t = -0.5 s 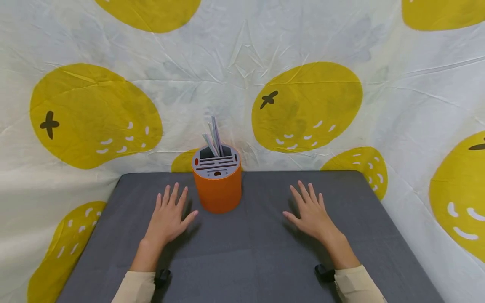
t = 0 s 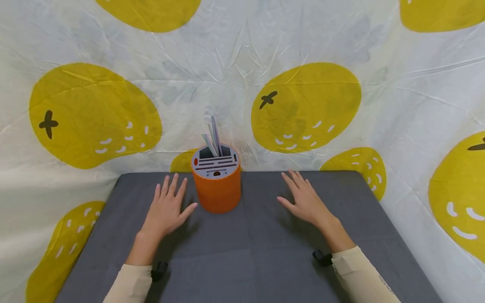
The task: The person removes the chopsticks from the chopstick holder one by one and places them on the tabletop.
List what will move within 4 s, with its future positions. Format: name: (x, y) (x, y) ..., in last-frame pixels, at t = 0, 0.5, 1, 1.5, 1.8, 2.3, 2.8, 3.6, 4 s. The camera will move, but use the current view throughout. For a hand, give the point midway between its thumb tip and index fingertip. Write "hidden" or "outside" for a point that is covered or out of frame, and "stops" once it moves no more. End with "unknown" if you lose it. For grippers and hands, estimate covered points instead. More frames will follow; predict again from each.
purple chopstick: hidden hidden hidden hidden hidden (217, 137) (217, 137) (224, 132) (230, 123)
left hand: (194, 193) (195, 179) (205, 165) (216, 168) stops
right hand: (286, 187) (276, 168) (256, 151) (238, 138) (229, 135) (222, 134) (222, 137) (227, 127) (234, 116)

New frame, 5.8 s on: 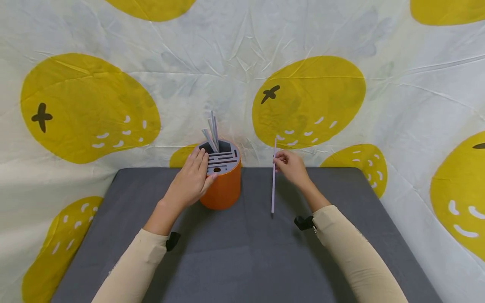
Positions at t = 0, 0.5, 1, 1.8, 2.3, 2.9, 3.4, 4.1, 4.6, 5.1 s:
purple chopstick: (274, 178) (266, 199) (264, 203) (262, 208) stops
right hand: (279, 159) (270, 178) (266, 187) (265, 191) (266, 187) (255, 155) (235, 133) (220, 130) (220, 133) (223, 128)

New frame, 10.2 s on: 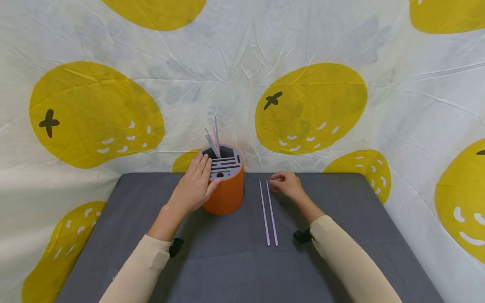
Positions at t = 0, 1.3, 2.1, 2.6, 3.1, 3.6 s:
pink chopstick: hidden hidden (215, 141) (216, 142) (226, 137) (245, 124)
right hand: (275, 181) (229, 145) (220, 150) (221, 149) (230, 135) (250, 115)

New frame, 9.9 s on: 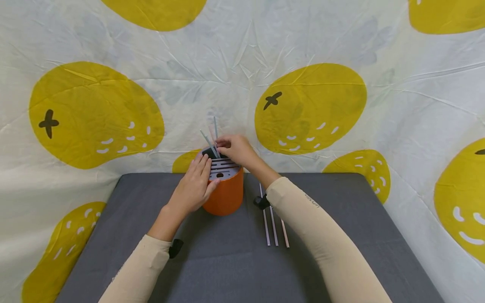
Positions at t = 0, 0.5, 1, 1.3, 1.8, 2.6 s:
pink chopstick: (214, 141) (214, 141) (214, 142) (213, 141) (216, 140) (235, 126)
right hand: (220, 145) (219, 143) (218, 143) (218, 145) (220, 144) (241, 115)

